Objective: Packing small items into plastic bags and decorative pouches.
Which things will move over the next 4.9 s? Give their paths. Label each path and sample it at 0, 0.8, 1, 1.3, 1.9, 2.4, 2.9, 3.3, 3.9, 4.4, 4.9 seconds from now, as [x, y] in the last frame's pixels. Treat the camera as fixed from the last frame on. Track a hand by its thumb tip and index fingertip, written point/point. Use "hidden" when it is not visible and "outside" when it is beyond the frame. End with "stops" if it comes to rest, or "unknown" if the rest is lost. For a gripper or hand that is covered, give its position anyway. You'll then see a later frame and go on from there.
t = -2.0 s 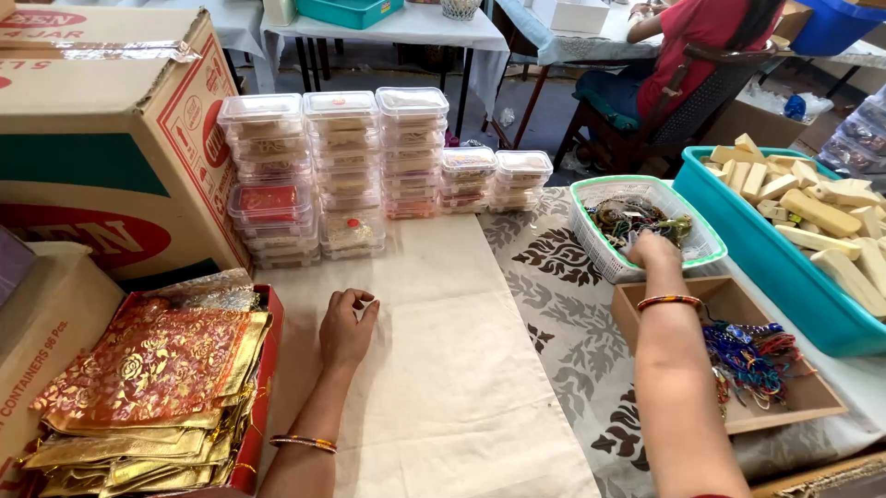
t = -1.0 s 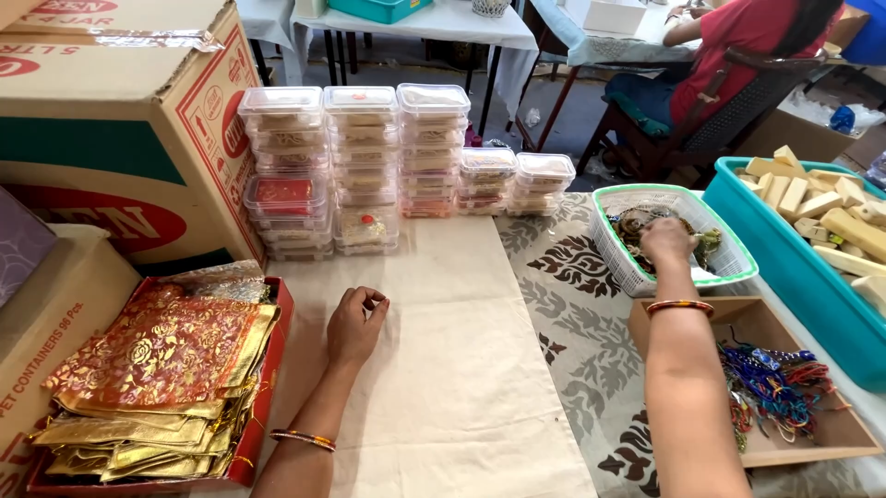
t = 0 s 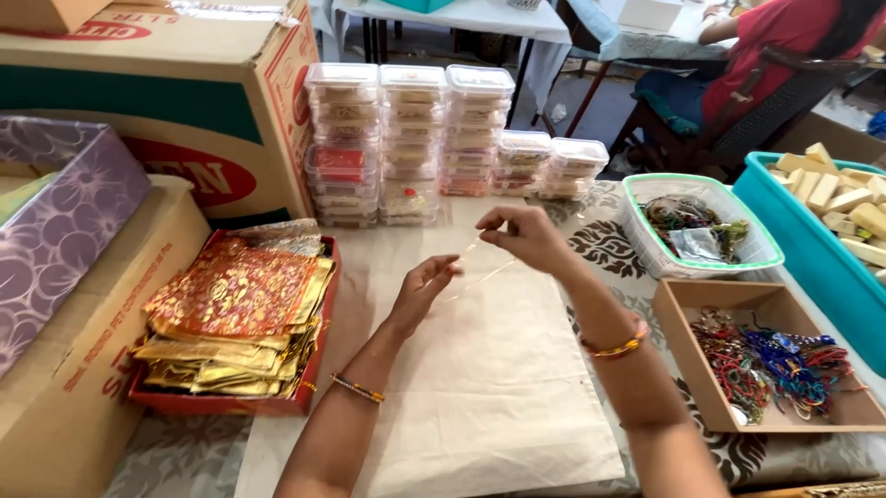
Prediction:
cream thread bracelet: [473, 263] [458, 269] [468, 274] [455, 273] [469, 290] [452, 282] [469, 287] [466, 275] [452, 263] [456, 272] [459, 274]
left hand: [450, 268]/[454, 253] [454, 271]/[458, 261] [463, 276]/[471, 276] [455, 262]/[464, 254] [464, 275]/[472, 273] [450, 269]/[448, 259] [463, 273]/[471, 279] [458, 267]/[469, 266] [451, 275]/[448, 253] [452, 278]/[458, 278] [457, 273]/[461, 273]
right hand: [486, 242]/[482, 235] [456, 288]/[459, 286] [475, 260]/[478, 262] [467, 267]/[464, 269] [477, 259]/[484, 252] [453, 282]/[455, 275] [477, 263]/[480, 264] [476, 263]/[479, 269] [464, 283]/[462, 278] [464, 277]/[465, 265] [467, 277]/[470, 271]

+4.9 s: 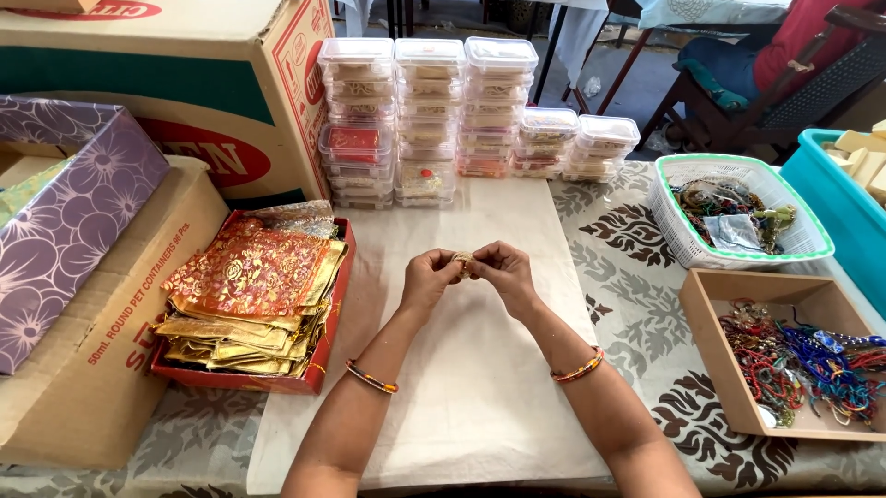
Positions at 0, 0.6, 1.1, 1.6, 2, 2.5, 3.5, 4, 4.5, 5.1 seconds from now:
cream thread bracelet: [462, 261] [463, 278] [463, 278] [461, 279] [461, 278] [459, 280] [493, 248] [493, 243] [503, 242] [496, 245]
clear plastic bag: hidden hidden hidden hidden hidden outside [425, 199] [448, 256] [439, 246] [449, 249]
left hand: [460, 260]/[464, 260] [191, 116]/[178, 98] unknown
right hand: [471, 264]/[474, 258] [465, 274]/[469, 272] [467, 277]/[470, 274] [466, 277]/[470, 274] [465, 278]/[469, 275] [464, 279]/[468, 276] [494, 246]/[501, 246] [498, 242]/[506, 242] [506, 241]/[514, 241] [499, 248]/[508, 245]

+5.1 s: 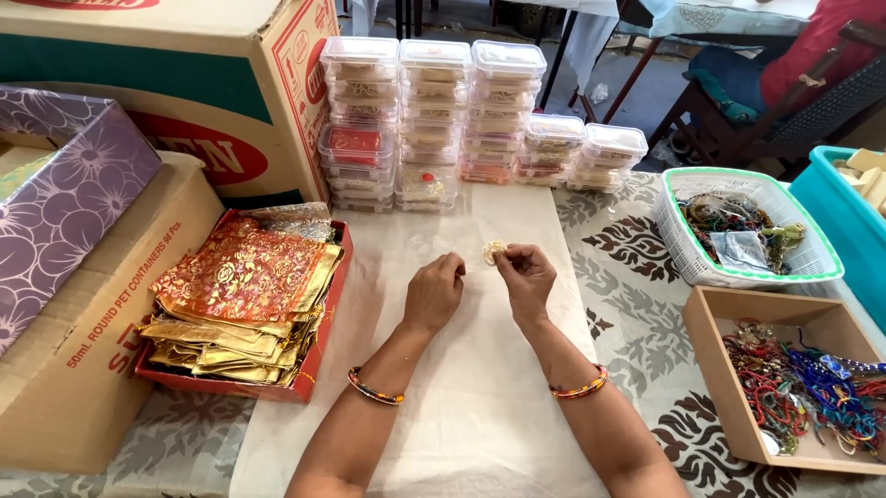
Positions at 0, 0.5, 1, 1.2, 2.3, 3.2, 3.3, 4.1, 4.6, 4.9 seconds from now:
cream thread bracelet: [494, 252] [486, 258] [459, 287] [461, 282] hidden [513, 285] [510, 286] [482, 275] [477, 285] [450, 273]
clear plastic bag: [446, 255] [445, 252] [437, 245] [438, 244] [449, 246] [505, 252] [497, 249] [489, 238] [494, 244] [481, 240]
left hand: [458, 276]/[460, 269] [464, 269]/[465, 272] [453, 265]/[444, 256] [443, 261]/[442, 256] [453, 276]/[467, 246] [474, 280]/[471, 242] [475, 285]/[486, 254] [466, 275]/[472, 253] [478, 285]/[483, 273] [459, 271]/[464, 262]
right hand: [497, 255]/[507, 253] [489, 261]/[498, 259] [460, 292]/[461, 270] [464, 287]/[460, 264] [467, 291]/[465, 280] [513, 240]/[512, 228] [505, 247]/[507, 230] [513, 245]/[519, 244] [527, 230]/[532, 231] [521, 248]/[524, 228]

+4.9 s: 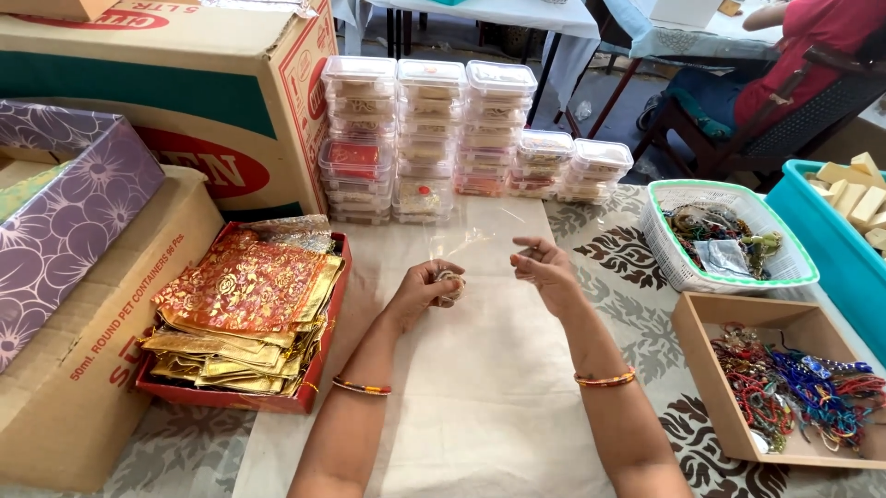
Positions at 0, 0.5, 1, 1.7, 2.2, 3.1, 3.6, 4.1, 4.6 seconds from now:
cream thread bracelet: [448, 282] [450, 287] [441, 282] [445, 270] [446, 279] [448, 271] [469, 289] [468, 299] [455, 292]
clear plastic bag: [478, 249] [485, 258] [484, 278] [482, 265] [481, 274] [479, 252] [474, 256] [469, 289] [465, 295]
left hand: [457, 280]/[461, 272] [449, 277]/[459, 270] [437, 273]/[446, 272] [441, 265]/[440, 262] [441, 268]/[444, 266] [456, 266]/[444, 257] [468, 280]/[468, 276] [461, 283]/[462, 280] [447, 280]/[453, 280]
right hand: [517, 257]/[519, 238] [512, 270]/[509, 264] [519, 274]/[512, 268] [520, 264]/[521, 256] [522, 265]/[520, 261] [532, 253]/[507, 243] [481, 277]/[480, 276] [474, 283]/[475, 280] [477, 300]/[465, 285]

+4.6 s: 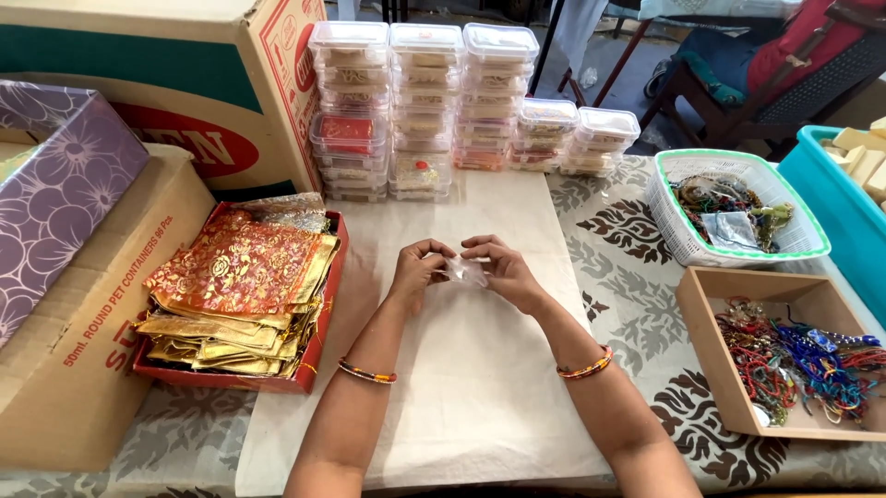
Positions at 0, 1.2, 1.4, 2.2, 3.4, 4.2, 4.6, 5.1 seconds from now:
cream thread bracelet: [455, 268] [474, 237] [474, 238] [467, 239] [466, 238] [481, 249] hidden hidden
clear plastic bag: [465, 271] [477, 221] [476, 219] [467, 235] [475, 223] [482, 241] [458, 234] [463, 222]
left hand: [447, 256]/[453, 255] [473, 240]/[467, 234] [472, 235]/[467, 234] [465, 227]/[465, 226] [480, 239]/[477, 211] [478, 237]/[478, 208] [454, 228]/[458, 220] [456, 228]/[458, 219]
right hand: [478, 275]/[465, 261] [483, 209]/[493, 192] [484, 214]/[482, 204] [475, 225]/[472, 220] [491, 210]/[510, 191] [493, 217]/[490, 209] [469, 239]/[465, 230] [472, 230]/[469, 216]

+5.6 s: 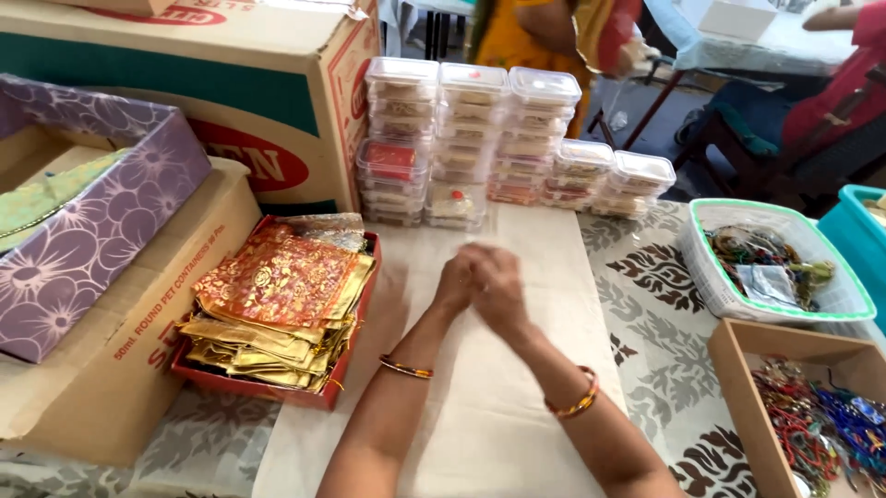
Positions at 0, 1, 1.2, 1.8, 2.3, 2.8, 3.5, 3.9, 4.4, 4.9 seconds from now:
clear plastic bag: [469, 247] [434, 228] [496, 254] [524, 261] [493, 277] hidden hidden hidden hidden hidden
orange and gold patterned pouch: [275, 277] [479, 248] [481, 245] [478, 249] [455, 241] [475, 253] [477, 259] [499, 257] [498, 253] [479, 255]
left hand: [490, 270]/[486, 265] [442, 234]/[432, 231] [491, 261]/[486, 250] [489, 296]/[491, 286] [478, 267]/[485, 265] [506, 293]/[517, 274] [512, 290]/[522, 274] [513, 299]/[525, 291] [505, 294]/[513, 277] [511, 302]/[512, 296]
right hand: [463, 273]/[458, 255] [506, 281]/[506, 280] [499, 287]/[506, 256] [531, 269]/[539, 263] [500, 295]/[501, 295] [500, 306]/[499, 292] [513, 287]/[513, 271] [524, 286]/[530, 276] [515, 297]/[514, 294] [503, 296]/[492, 278]

